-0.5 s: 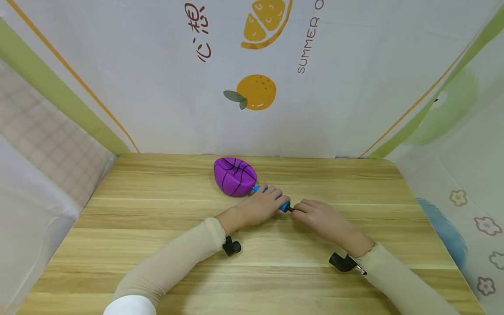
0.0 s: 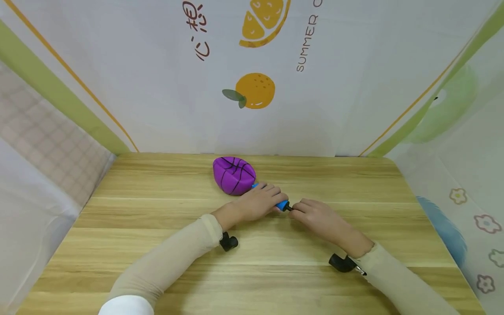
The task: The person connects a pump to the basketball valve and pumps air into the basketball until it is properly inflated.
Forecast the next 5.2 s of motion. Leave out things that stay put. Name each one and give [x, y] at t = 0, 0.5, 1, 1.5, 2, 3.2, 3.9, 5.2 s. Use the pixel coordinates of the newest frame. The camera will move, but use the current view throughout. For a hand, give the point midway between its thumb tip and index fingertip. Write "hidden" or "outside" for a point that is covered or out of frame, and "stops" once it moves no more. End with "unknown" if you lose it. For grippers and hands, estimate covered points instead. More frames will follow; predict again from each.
right hand: [291, 218] [305, 227] [318, 234] [310, 227] [296, 219] [303, 225] [319, 236] [289, 216]

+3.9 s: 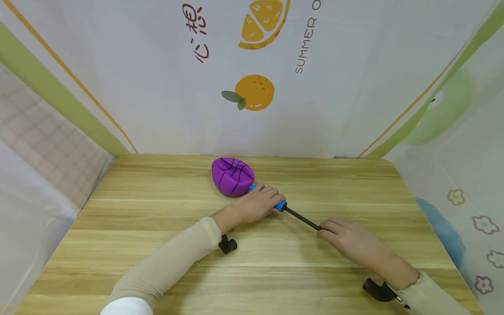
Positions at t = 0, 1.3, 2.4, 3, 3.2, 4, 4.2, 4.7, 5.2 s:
right hand: [318, 237] [288, 217] [315, 234] [308, 229] [302, 225] [286, 216] [292, 221] [309, 229] [313, 233]

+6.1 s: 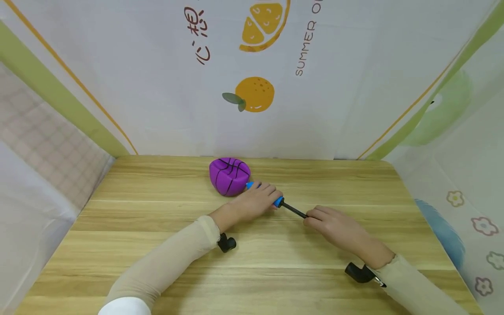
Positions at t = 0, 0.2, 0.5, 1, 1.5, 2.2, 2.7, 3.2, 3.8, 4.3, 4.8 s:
right hand: [304, 226] [298, 222] [292, 218] [289, 217] [306, 232] [304, 227] [293, 220] [285, 217] [292, 224] [307, 234] [305, 230]

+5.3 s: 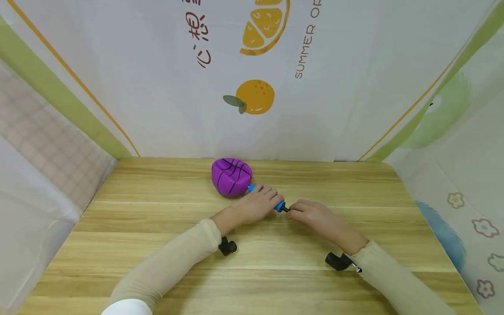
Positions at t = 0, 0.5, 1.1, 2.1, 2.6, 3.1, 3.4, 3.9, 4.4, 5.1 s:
right hand: [287, 219] [290, 221] [310, 234] [290, 219] [285, 217] [305, 230] [312, 234] [300, 227] [284, 217] [298, 227]

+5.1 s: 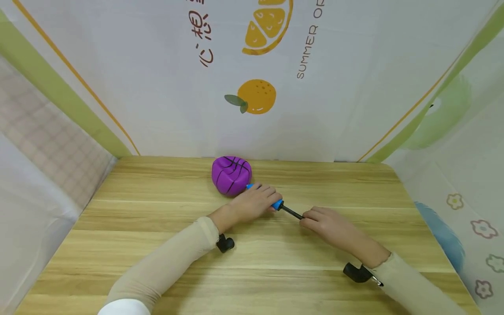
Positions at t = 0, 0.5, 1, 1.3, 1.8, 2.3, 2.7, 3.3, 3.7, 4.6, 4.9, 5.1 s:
right hand: [298, 226] [310, 230] [293, 222] [288, 219] [285, 219] [300, 227] [310, 233] [302, 229] [287, 221] [295, 225] [305, 230] [307, 232]

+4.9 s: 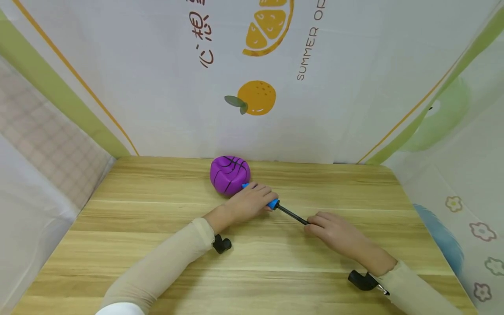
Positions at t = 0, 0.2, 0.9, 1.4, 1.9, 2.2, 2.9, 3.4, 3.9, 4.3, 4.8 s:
right hand: [304, 232] [306, 233] [303, 229] [290, 224] [281, 220] [286, 223] [305, 234] [306, 233] [289, 224] [282, 220] [289, 225]

